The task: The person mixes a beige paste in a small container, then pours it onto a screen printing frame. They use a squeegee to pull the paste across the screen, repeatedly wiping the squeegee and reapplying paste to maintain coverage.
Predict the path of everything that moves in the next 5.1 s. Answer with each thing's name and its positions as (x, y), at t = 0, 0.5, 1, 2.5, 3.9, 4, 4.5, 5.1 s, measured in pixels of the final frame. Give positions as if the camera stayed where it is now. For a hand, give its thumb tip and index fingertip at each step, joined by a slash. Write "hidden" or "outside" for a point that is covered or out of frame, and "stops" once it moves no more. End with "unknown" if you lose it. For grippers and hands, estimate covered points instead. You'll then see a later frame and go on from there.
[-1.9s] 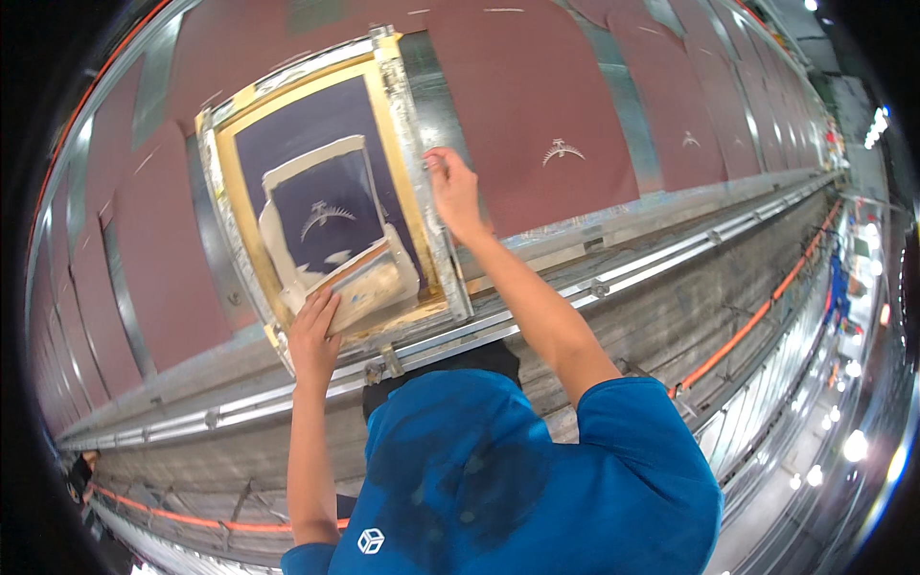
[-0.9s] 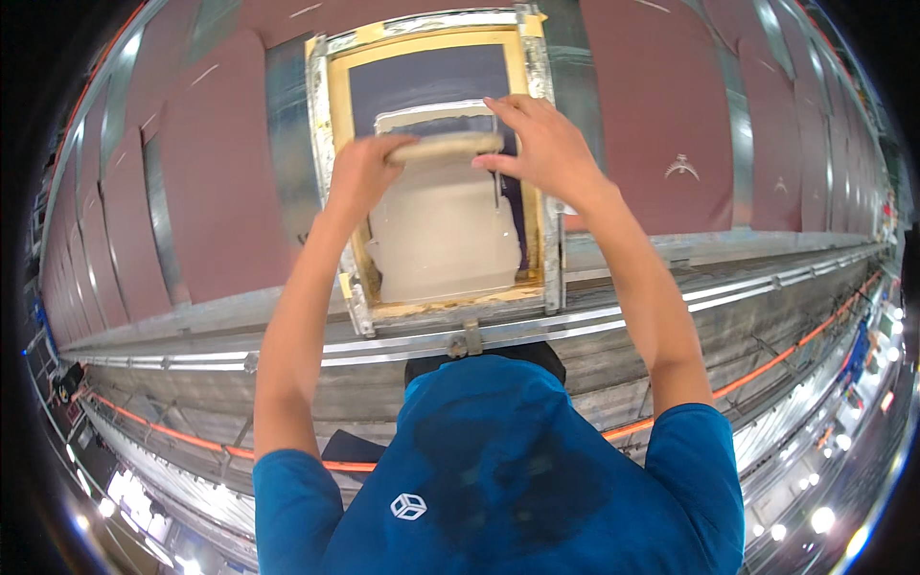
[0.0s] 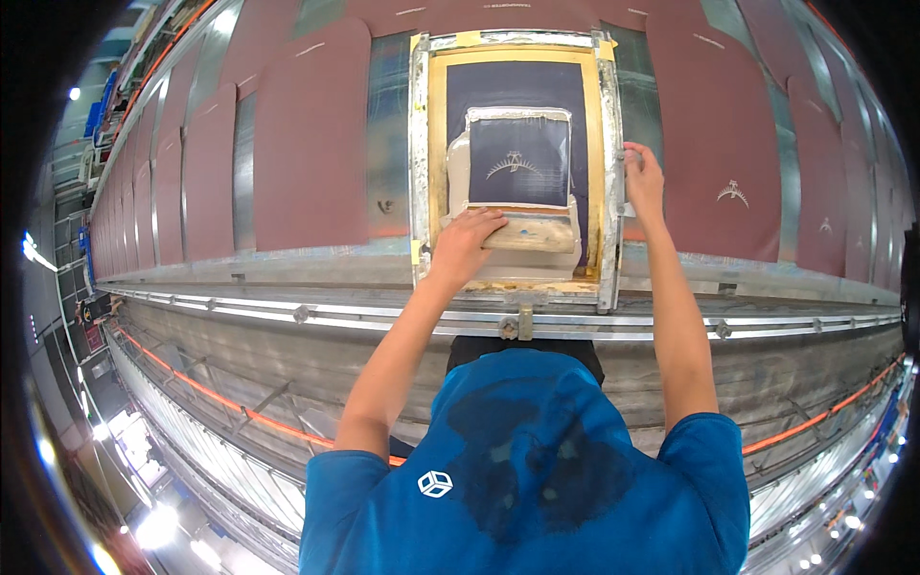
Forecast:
screen printing frame: (515, 162) (388, 166) (314, 175) (316, 178) (216, 212) (226, 210) (198, 215) (198, 215)
wooden squeegee: (520, 231) (403, 243) (320, 252) (321, 239) (220, 267) (221, 277) (217, 200) (219, 254)
left hand: (484, 246)/(503, 218) (376, 268)/(384, 236) (294, 278)/(301, 251) (301, 253)/(307, 232) (213, 280)/(211, 262) (214, 286)/(212, 270) (207, 212)/(210, 197) (214, 260)/(215, 246)
right hand: (625, 152)/(629, 148) (505, 128)/(509, 126) (387, 156)/(391, 153) (365, 219)/(376, 190) (254, 183)/(262, 181) (256, 183)/(264, 181) (213, 201)/(215, 183) (228, 264)/(226, 246)

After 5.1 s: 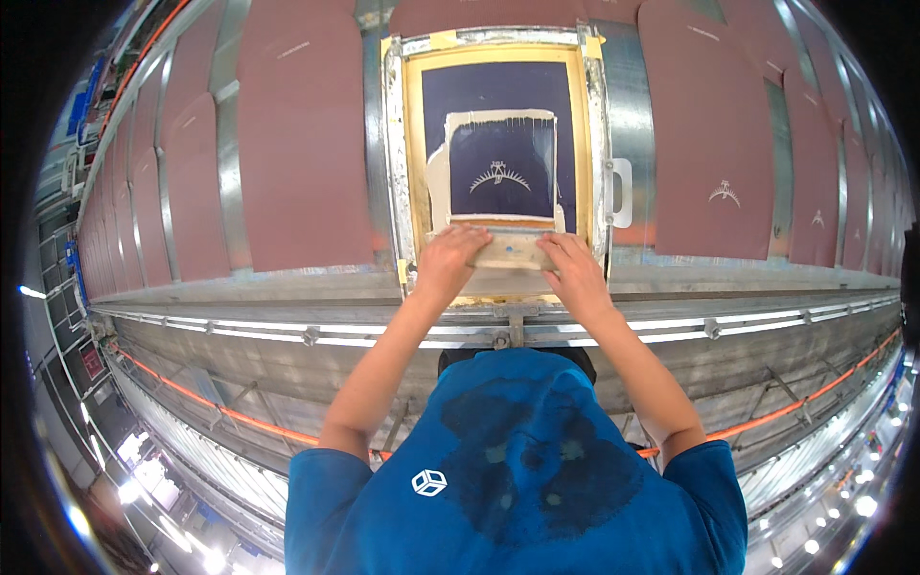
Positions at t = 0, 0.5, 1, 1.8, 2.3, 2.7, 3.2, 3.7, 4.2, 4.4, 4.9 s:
screen printing frame: (497, 167) (487, 174) (327, 178) (332, 176) (313, 180) (313, 180) (340, 182) (314, 186) (325, 182) (332, 183) (317, 188)
wooden squeegee: (506, 247) (501, 249) (350, 258) (344, 289) (330, 161) (342, 220) (345, 241) (341, 249) (339, 254) (338, 277) (329, 177)
left hand: (469, 255)/(488, 231) (463, 270)/(480, 241) (318, 285)/(327, 255) (318, 304)/(325, 283) (307, 180)/(316, 156) (320, 229)/(328, 210) (325, 259)/(330, 235) (317, 273)/(323, 247) (319, 279)/(322, 253) (316, 296)/(320, 271) (302, 196)/(309, 172)
right hand: (545, 265)/(545, 235) (620, 139)/(619, 136) (419, 159)/(422, 155) (421, 159)/(424, 153) (352, 166)/(352, 139) (376, 233)/(363, 209) (436, 143)/(443, 138) (418, 145)/(419, 141) (428, 153)/(432, 151) (429, 149)/(434, 148) (364, 162)/(376, 134)

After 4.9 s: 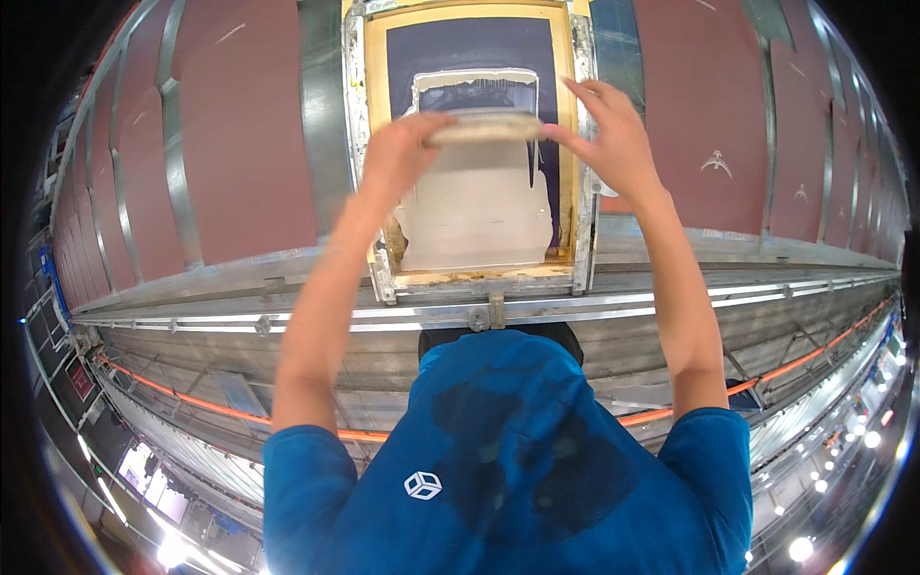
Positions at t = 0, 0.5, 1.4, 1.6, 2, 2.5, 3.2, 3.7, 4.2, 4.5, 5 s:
screen printing frame: (474, 147) (474, 147) (335, 144) (267, 171) (252, 178) (271, 175) (255, 180) (271, 169) (187, 204) (163, 220) (173, 217)
wooden squeegee: (483, 129) (482, 180) (360, 233) (286, 245) (267, 251) (273, 271) (255, 183) (265, 240) (204, 260) (176, 270) (179, 286)
left hand: (432, 150)/(452, 118) (441, 191)/(459, 165) (332, 264)/(333, 230) (270, 274)/(267, 244) (252, 275)/(249, 249) (254, 287)/(255, 264) (239, 202)/(246, 177) (249, 258)/(249, 232) (198, 280)/(191, 259) (171, 288)/(166, 270) (174, 299)/(169, 283)
right hand: (560, 120)/(573, 90) (535, 198)/(523, 165) (466, 95)/(463, 89) (362, 124)/(363, 120) (336, 134)/(341, 129) (344, 138)/(351, 132) (288, 194)/(273, 172) (344, 133)/(359, 120) (224, 163)/(231, 156) (187, 194)/(193, 189) (194, 190)/(201, 184)

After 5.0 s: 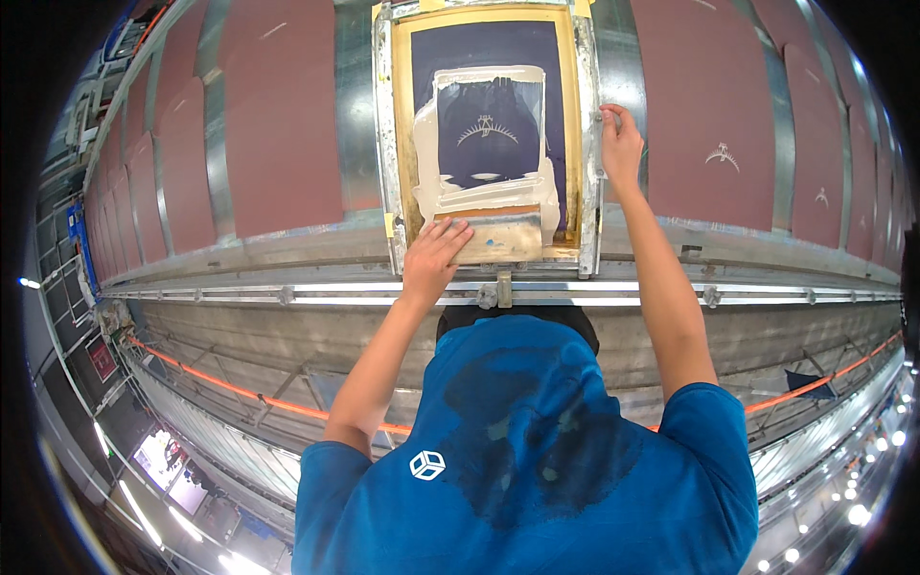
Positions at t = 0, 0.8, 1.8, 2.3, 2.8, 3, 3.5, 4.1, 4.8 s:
screen printing frame: (486, 129) (487, 127) (410, 126) (286, 163) (294, 165) (295, 163) (273, 166) (273, 166) (213, 189)
wooden squeegee: (490, 237) (497, 98) (428, 206) (303, 228) (298, 253) (295, 213) (287, 127) (299, 213) (229, 238)
left hand: (450, 258)/(471, 228) (460, 109)/(476, 87) (396, 231)/(406, 198) (285, 252)/(286, 225) (280, 266)/(284, 244) (276, 231)/(281, 207) (266, 141)/(277, 121) (279, 229)/(284, 207) (223, 257)/(217, 237)
right hand: (608, 111)/(604, 109) (545, 114)/(534, 90) (546, 88)/(543, 84) (366, 127)/(374, 123) (369, 129)/(375, 123) (371, 133)/(382, 124) (310, 129)/(305, 111) (376, 128)/(386, 112) (253, 151)/(259, 147)

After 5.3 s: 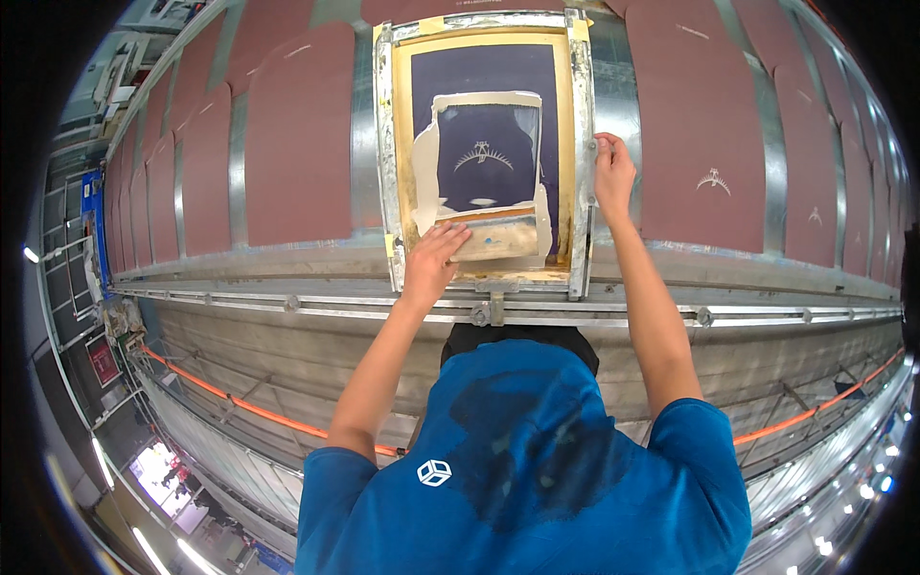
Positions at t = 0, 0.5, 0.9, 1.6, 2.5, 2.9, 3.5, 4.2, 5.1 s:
screen printing frame: (483, 151) (488, 158) (484, 154) (484, 154) (309, 173) (302, 170) (300, 173) (300, 173) (244, 191)
wooden squeegee: (487, 236) (486, 248) (491, 110) (491, 227) (321, 243) (307, 250) (309, 211) (310, 225) (254, 246)
left hand: (453, 263)/(470, 230) (449, 266)/(468, 235) (453, 127)/(468, 107) (453, 243)/(471, 214) (301, 269)/(303, 239) (285, 272)/(288, 246) (286, 229)/(291, 205) (292, 237)/(301, 217) (246, 264)/(242, 242)
right hand: (602, 141)/(596, 141) (602, 144)/(599, 144) (525, 125)/(530, 102) (589, 168)/(610, 151) (390, 140)/(397, 135) (374, 149)/(379, 147) (374, 155)/(386, 140) (331, 242)/(322, 222) (292, 152)/(298, 147)

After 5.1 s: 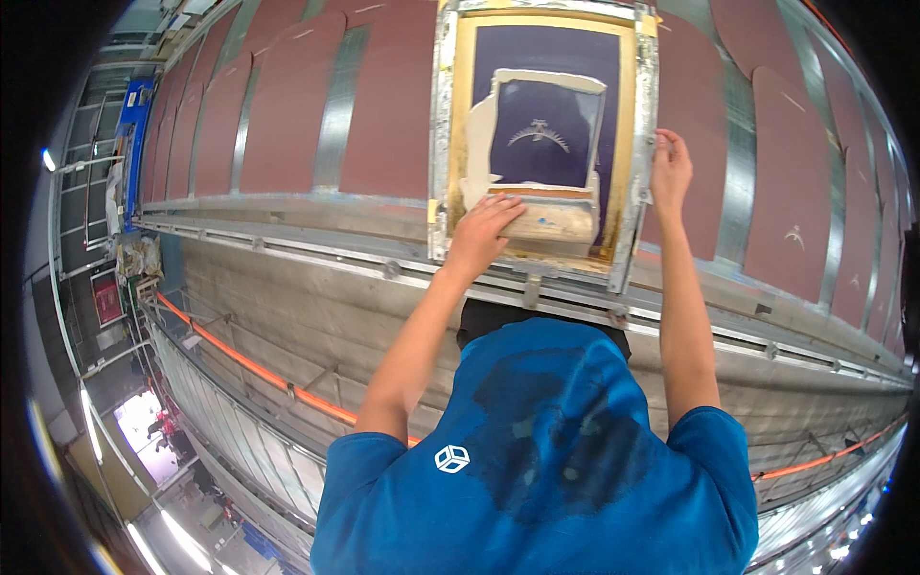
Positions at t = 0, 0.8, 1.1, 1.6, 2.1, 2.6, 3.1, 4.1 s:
screen printing frame: (543, 137) (436, 133) (435, 134) (417, 127) (417, 127) (387, 127) (290, 137) (290, 138)
wooden squeegee: (540, 217) (411, 236) (423, 191) (446, 102) (425, 193) (392, 195) (292, 195) (295, 111)
left hand: (503, 237)/(523, 204) (382, 247)/(396, 223) (392, 203)/(410, 179) (415, 107)/(431, 92) (392, 203)/(409, 180) (365, 214)/(375, 184) (277, 214)/(281, 190) (279, 122)/(290, 107)
right hand: (660, 136)/(656, 132) (542, 127)/(544, 126) (540, 131)/(550, 128) (474, 113)/(474, 97) (536, 137)/(556, 122) (498, 99)/(505, 99) (353, 117)/(360, 117) (305, 116)/(312, 102)

